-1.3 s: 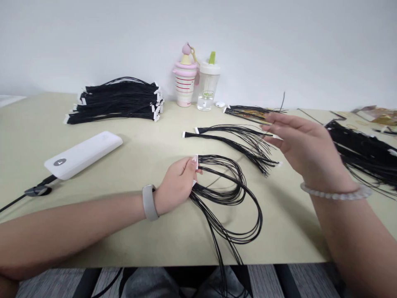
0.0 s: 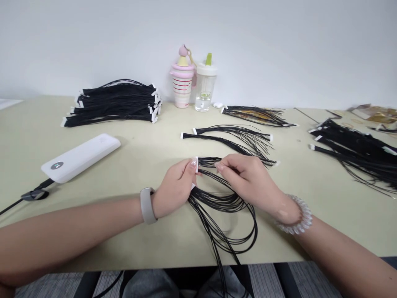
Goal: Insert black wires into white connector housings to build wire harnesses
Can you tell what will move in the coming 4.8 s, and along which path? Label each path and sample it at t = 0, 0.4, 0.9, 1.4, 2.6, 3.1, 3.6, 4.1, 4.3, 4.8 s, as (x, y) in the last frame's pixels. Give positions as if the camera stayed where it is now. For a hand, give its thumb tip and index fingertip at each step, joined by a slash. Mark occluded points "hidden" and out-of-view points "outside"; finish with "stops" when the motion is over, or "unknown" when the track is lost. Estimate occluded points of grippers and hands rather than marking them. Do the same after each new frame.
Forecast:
black wire harness with white connectors: (221, 203) (221, 204) (221, 205) (220, 207) (223, 201) (219, 201) (220, 201) (221, 195) (221, 197) (222, 200)
right hand: (219, 167)/(229, 179) (217, 166)/(228, 181) (216, 169)/(233, 182) (217, 176)/(215, 184) (222, 177)/(241, 176) (201, 196)/(213, 212) (202, 195)/(211, 208) (245, 169)/(243, 176) (287, 121)/(277, 111) (221, 166)/(222, 172)

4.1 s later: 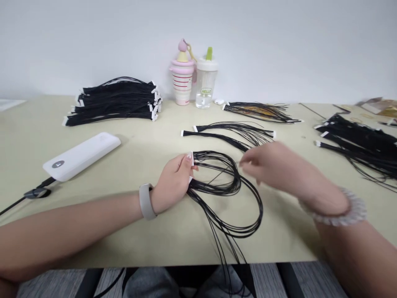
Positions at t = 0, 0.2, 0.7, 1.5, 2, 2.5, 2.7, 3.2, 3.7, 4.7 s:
black wire harness with white connectors: (220, 193) (221, 195) (221, 198) (218, 203) (219, 203) (218, 204) (220, 205) (219, 202) (220, 198) (220, 195)
left hand: (192, 153)/(190, 174) (194, 155)/(193, 176) (194, 156)/(192, 177) (197, 158)/(194, 179) (197, 158)/(193, 180) (197, 159)/(194, 181) (199, 160)/(195, 182) (199, 159)/(194, 180) (193, 155)/(191, 175) (192, 154)/(190, 176)
right hand: (245, 166)/(244, 173) (289, 116)/(279, 105) (220, 163)/(221, 169) (214, 170)/(212, 173) (213, 171)/(213, 173) (213, 170)/(214, 175) (212, 171)/(213, 175) (210, 176)/(214, 172) (203, 196)/(219, 213) (235, 173)/(236, 182)

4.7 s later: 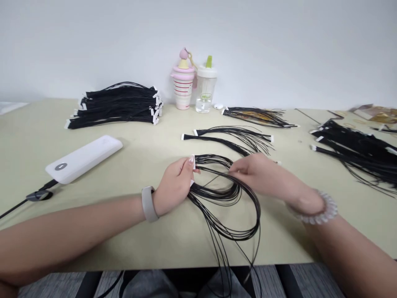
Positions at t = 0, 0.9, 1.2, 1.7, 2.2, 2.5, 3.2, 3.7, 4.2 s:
right hand: (235, 177)/(236, 185) (217, 168)/(220, 177) (217, 171)/(221, 180) (217, 168)/(224, 179) (215, 168)/(225, 180) (214, 171)/(222, 183) (214, 174)/(223, 169) (203, 196)/(215, 215) (197, 194)/(210, 212)

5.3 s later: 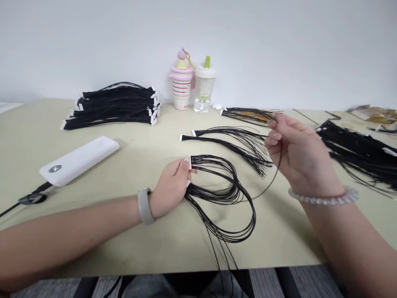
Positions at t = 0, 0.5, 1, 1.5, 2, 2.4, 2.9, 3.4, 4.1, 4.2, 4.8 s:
black wire harness with white connectors: (218, 196) (220, 207) (219, 208) (218, 210) (218, 211) (219, 204) (220, 201) (221, 201) (220, 199) (220, 200) (220, 205)
left hand: (189, 157)/(189, 180) (195, 163)/(192, 185) (196, 163)/(192, 185) (198, 164)/(193, 186) (200, 167)/(196, 188) (193, 159)/(192, 179) (192, 158)/(190, 178) (192, 159)/(193, 178) (192, 160)/(189, 181) (192, 160)/(190, 181) (195, 163)/(193, 183)
right hand: (273, 124)/(275, 119) (214, 171)/(208, 171) (214, 175)/(214, 179) (214, 178)/(218, 186) (213, 179)/(215, 185) (213, 207)/(240, 216) (198, 199)/(212, 213) (201, 201)/(213, 213) (270, 125)/(274, 109) (246, 141)/(246, 133) (213, 174)/(212, 180)

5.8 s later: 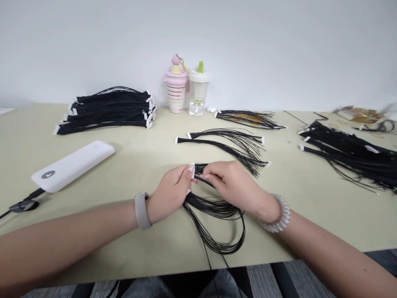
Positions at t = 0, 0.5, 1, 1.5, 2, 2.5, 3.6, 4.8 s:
black wire harness with white connectors: (215, 207) (213, 202) (215, 199) (215, 198) (215, 201) (216, 204) (214, 211) (214, 197)
left hand: (194, 166)/(190, 187) (188, 160)/(188, 180) (186, 161)/(187, 180) (188, 161)/(188, 182) (187, 162)/(188, 183) (188, 162)/(188, 184) (193, 165)/(190, 186) (188, 159)/(187, 179)
right hand: (207, 176)/(207, 185) (207, 205)/(229, 218) (195, 207)/(208, 224) (235, 172)/(236, 178) (229, 151)/(229, 141) (213, 174)/(215, 180) (207, 178)/(212, 179) (273, 122)/(276, 115)

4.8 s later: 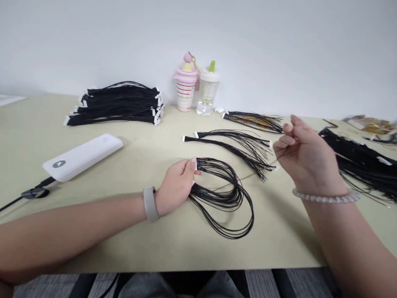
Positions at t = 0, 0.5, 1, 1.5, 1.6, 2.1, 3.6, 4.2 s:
black wire harness with white connectors: (221, 198) (220, 206) (221, 207) (223, 209) (224, 210) (223, 212) (111, 110) (120, 114)
left hand: (197, 158)/(194, 178) (197, 163)/(195, 183) (199, 164)/(194, 184) (201, 166)/(195, 186) (201, 167)/(196, 186) (203, 168)/(197, 187) (81, 111)/(71, 107) (92, 114)/(67, 97)
right hand: (285, 126)/(289, 119) (217, 170)/(221, 178) (215, 174)/(219, 182) (214, 175)/(218, 184) (215, 175)/(219, 184) (212, 178)/(212, 181) (144, 112)/(147, 110) (153, 119)/(151, 108)

